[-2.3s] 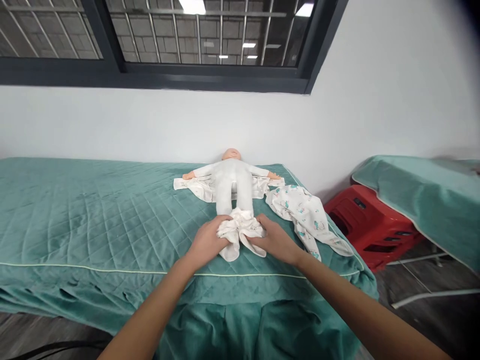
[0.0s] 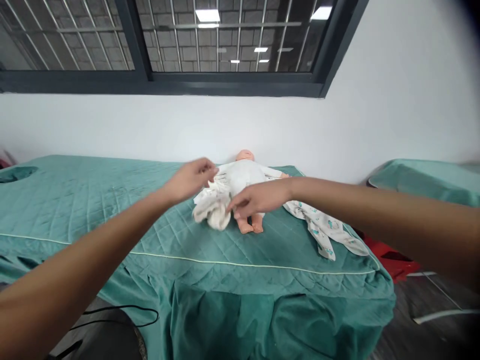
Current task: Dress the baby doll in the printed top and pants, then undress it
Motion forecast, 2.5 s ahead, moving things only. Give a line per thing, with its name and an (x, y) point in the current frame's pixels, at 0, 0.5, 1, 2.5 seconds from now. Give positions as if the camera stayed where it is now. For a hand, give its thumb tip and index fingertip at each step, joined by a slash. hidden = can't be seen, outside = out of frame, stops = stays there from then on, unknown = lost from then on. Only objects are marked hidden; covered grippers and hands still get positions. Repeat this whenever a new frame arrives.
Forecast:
baby doll with white cloth body: (246, 177) (244, 175) (247, 178) (160, 165)
cream floral baby pants: (212, 206) (214, 222) stops
cream floral baby top: (271, 174) (271, 174) (271, 174) (212, 174)
left hand: (218, 168)/(214, 173) (236, 187)/(233, 190) (243, 171)/(246, 177) (163, 189)/(173, 180)

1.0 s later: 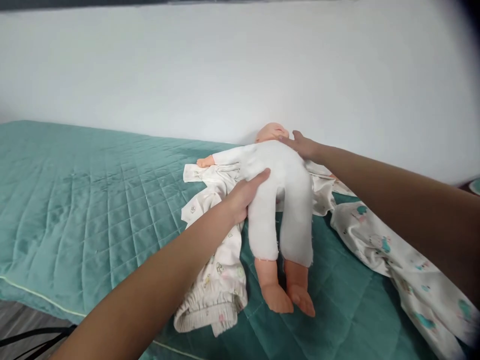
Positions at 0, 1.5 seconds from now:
baby doll with white cloth body: (276, 180) (103, 152)
cream floral baby top: (225, 180) (249, 186)
left hand: (273, 169)/(276, 178) (112, 201)/(133, 184)
right hand: (276, 135)/(290, 131) (241, 157)/(252, 161)

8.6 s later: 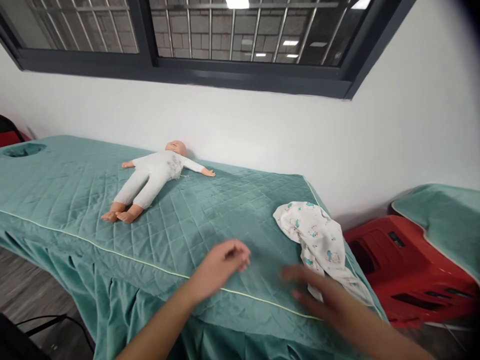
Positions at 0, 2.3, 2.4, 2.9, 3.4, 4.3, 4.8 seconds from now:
white baby top with teal print: (317, 236) (242, 226) (243, 226) (244, 226) (233, 215) (243, 236) (240, 240)
left hand: (245, 253)/(246, 260) (207, 199)/(220, 194) (207, 198)/(221, 194) (214, 196)/(214, 195) (228, 166)/(225, 170) (238, 214)/(243, 216) (234, 221)/(237, 210)
right hand: (296, 267)/(292, 252) (318, 224)/(326, 210) (310, 230)/(313, 215) (302, 239)/(296, 214) (250, 182)/(239, 180) (254, 213)/(246, 204) (242, 209)/(245, 208)

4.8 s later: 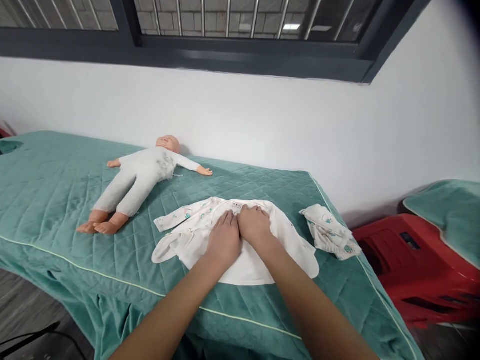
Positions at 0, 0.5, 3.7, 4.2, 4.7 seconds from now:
white baby top with teal print: (240, 246) (232, 240) (238, 208) stops
left hand: (234, 229)/(237, 215) (222, 205)/(217, 192) (229, 182)/(219, 174) (231, 188)/(230, 182) (231, 198)/(227, 190)
right hand: (242, 214)/(246, 212) (240, 216)/(239, 205) (254, 192)/(258, 181) (235, 195)/(239, 187) (235, 197)/(241, 188)

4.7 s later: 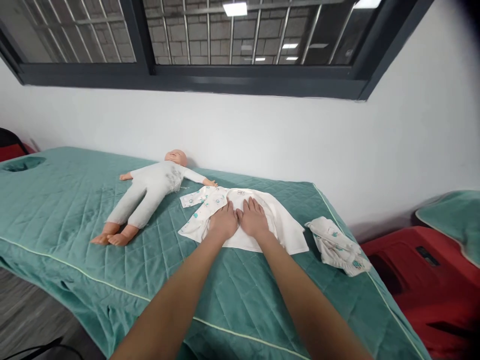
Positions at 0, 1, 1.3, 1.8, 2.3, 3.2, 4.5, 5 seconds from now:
left hand: (235, 210)/(232, 202) (228, 237)/(224, 243) (228, 236)/(225, 243) (191, 207)/(188, 198) (180, 193)/(185, 190) (200, 241)/(211, 230) (195, 223)/(194, 214) (206, 227)/(209, 226)
right hand: (239, 209)/(246, 200) (263, 246)/(268, 254) (246, 227)/(248, 233) (221, 200)/(224, 195) (230, 194)/(231, 193) (237, 201)/(237, 194) (225, 199)/(221, 197) (219, 203)/(220, 195)

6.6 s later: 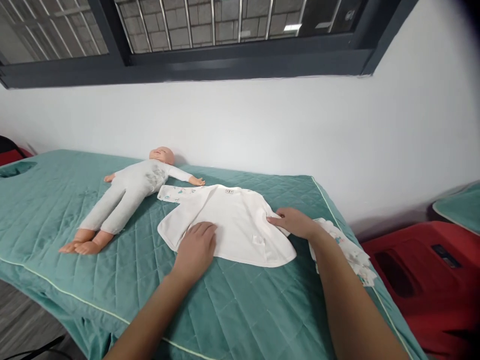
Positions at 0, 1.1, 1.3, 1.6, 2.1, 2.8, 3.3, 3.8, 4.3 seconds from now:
left hand: (213, 234)/(218, 227) (243, 223)/(247, 207) (242, 222)/(247, 207) (242, 222)/(247, 208) (241, 223)/(247, 209) (251, 220)/(254, 215) (249, 221)/(255, 217) (247, 221)/(253, 217) (281, 248)/(290, 243)
right hand: (268, 217)/(278, 223) (307, 203)/(303, 194) (301, 205)/(308, 202) (294, 206)/(297, 201) (308, 208)/(308, 195) (276, 207)/(271, 205) (252, 211)/(253, 207) (263, 200)/(267, 198) (269, 202)/(271, 197)

